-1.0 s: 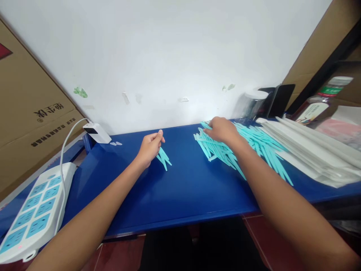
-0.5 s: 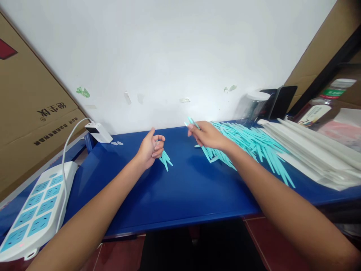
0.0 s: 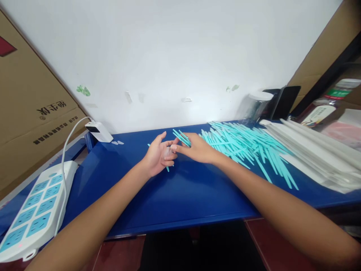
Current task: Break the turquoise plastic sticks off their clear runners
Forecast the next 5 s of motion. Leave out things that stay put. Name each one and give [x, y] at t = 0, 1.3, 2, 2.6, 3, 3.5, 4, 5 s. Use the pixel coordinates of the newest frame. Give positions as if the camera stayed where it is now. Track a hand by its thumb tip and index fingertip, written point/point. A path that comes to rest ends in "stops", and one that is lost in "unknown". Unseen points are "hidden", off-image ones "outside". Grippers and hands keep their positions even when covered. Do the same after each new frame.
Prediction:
bunch of turquoise plastic sticks: [182, 138] [189, 130] [187, 135] [186, 139] [183, 141] [185, 135] [184, 136] [182, 143]
small clear plastic caps: [168, 153] [171, 133] [174, 141] [174, 142] [172, 144] [163, 147] [166, 145] [174, 140]
left hand: [168, 133]/[176, 143] [172, 135]/[171, 141] [176, 142]/[175, 145] [174, 143]/[174, 147] [179, 142]/[176, 147] [168, 136]/[174, 140] [173, 135]/[172, 140] [175, 134]/[169, 140]
right hand: [172, 148]/[177, 148] [185, 128]/[188, 134] [184, 139]/[189, 140] [186, 142]/[188, 144] [182, 146]/[186, 145] [182, 136]/[187, 143] [183, 136]/[189, 146] [178, 143]/[183, 144]

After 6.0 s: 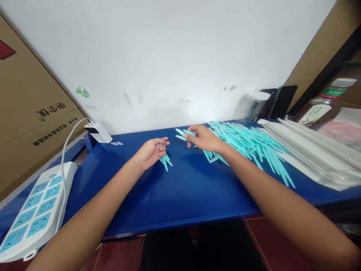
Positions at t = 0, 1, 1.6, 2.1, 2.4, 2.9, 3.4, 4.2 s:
bunch of turquoise plastic sticks: [185, 135] [188, 135] [185, 140] [185, 141] [181, 143] [180, 143] stops
small clear plastic caps: hidden [179, 155] [179, 153] [176, 148] [173, 144] [172, 137] [175, 141] [169, 139]
left hand: [167, 142]/[167, 139] [179, 148]/[175, 149] [179, 154]/[176, 155] [179, 148]/[178, 151] [174, 138]/[171, 141] [173, 134]/[171, 136] [176, 139]/[175, 140] [171, 134]/[167, 145]
right hand: [182, 136]/[188, 139] [186, 136]/[190, 139] [185, 141]/[190, 144] [185, 143]/[190, 146] [185, 143]/[188, 149] [182, 141]/[185, 142] [178, 143]/[182, 140] [178, 141]/[179, 139]

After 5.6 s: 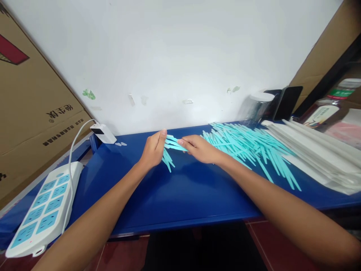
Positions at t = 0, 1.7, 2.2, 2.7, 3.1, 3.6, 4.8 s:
bunch of turquoise plastic sticks: [167, 159] [164, 148] [175, 137] [187, 129] [187, 129] [185, 129] [183, 133]
small clear plastic caps: [121, 144] [125, 145] [135, 142] [150, 139] [166, 135] [165, 131] [169, 134]
left hand: [166, 131]/[166, 145] [126, 138]/[113, 143] [135, 141]/[130, 145] [169, 139]/[168, 142] [165, 137]/[163, 138] [157, 135]/[161, 134] [165, 135]/[167, 136]
right hand: [177, 141]/[189, 151] [174, 153]/[172, 152] [181, 140]/[186, 145] [189, 131]/[197, 135] [191, 131]/[197, 135] [190, 131]/[194, 137] [186, 134]/[188, 140]

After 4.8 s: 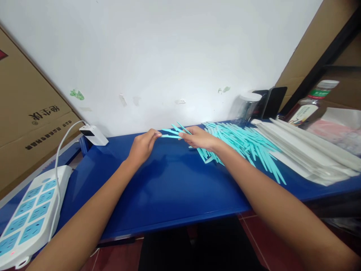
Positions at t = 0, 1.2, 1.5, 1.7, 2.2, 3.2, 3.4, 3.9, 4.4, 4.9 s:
bunch of turquoise plastic sticks: [175, 132] [178, 133] [179, 132] [178, 132] [178, 133] [180, 145] stops
small clear plastic caps: [160, 135] [160, 131] [166, 129] [165, 130] [160, 136] [163, 137] [161, 135] [162, 133] [158, 135] [162, 137]
left hand: [158, 135]/[160, 137] [154, 135]/[161, 130] [156, 138]/[165, 133] [159, 137]/[166, 133] [157, 142]/[161, 136] [164, 138]/[165, 139] [164, 136]/[164, 136] [163, 137]/[164, 131] [162, 133]/[162, 138] [162, 135]/[163, 136]
right hand: [179, 134]/[181, 140] [181, 134]/[182, 139] [180, 136]/[182, 142] [180, 136]/[180, 143] [180, 133]/[182, 142] [180, 142]/[185, 143] [180, 141]/[185, 143] [180, 143]/[185, 143] stops

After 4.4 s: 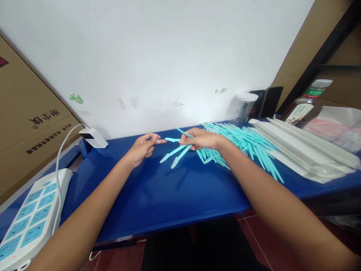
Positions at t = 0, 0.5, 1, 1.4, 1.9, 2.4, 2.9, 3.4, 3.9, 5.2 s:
bunch of turquoise plastic sticks: [179, 147] [179, 147] [179, 147] [178, 148] [179, 150] [180, 152] [180, 151] [177, 152] [177, 157] [156, 146]
small clear plastic caps: [157, 137] [160, 139] [164, 141] [164, 142] [159, 140] [159, 139] [159, 138] [163, 138] [168, 143] hidden
left hand: [160, 135]/[160, 140] [161, 137]/[162, 137] [164, 140]/[164, 140] [165, 141]/[165, 141] [159, 141]/[163, 136] [157, 131]/[157, 138] [161, 135]/[161, 137] [163, 136]/[163, 138] [168, 141]/[168, 144] [146, 127]/[152, 140]
right hand: [178, 146]/[183, 145] [178, 146]/[184, 145] [179, 147]/[184, 146] [177, 149]/[182, 148] [174, 145]/[179, 150] [176, 137]/[181, 151] [174, 137]/[181, 151] [170, 141]/[181, 151] [169, 146]/[178, 156] [173, 131]/[173, 145]

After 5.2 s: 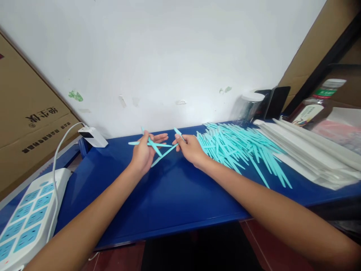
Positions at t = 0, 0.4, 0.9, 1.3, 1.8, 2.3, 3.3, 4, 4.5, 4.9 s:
bunch of turquoise plastic sticks: [158, 146] [156, 139] [154, 138] [161, 145] [163, 148] [168, 144] [172, 142] [192, 129] [186, 152] [188, 156]
left hand: [148, 126]/[153, 140] [153, 127]/[152, 144] [160, 132]/[164, 143] [171, 139]/[169, 148] [178, 145]/[167, 158] [182, 152]/[173, 157] [190, 165]/[187, 151] [184, 157]/[180, 151] [171, 151]/[170, 153] [176, 155]/[173, 157]
right hand: [175, 131]/[175, 145] [181, 124]/[176, 133] [171, 135]/[165, 140] [172, 135]/[160, 137] [178, 129]/[169, 138] [161, 145]/[164, 155] [165, 144]/[177, 156] [188, 134]/[194, 140] [182, 151]/[187, 151] [197, 124]/[207, 128]

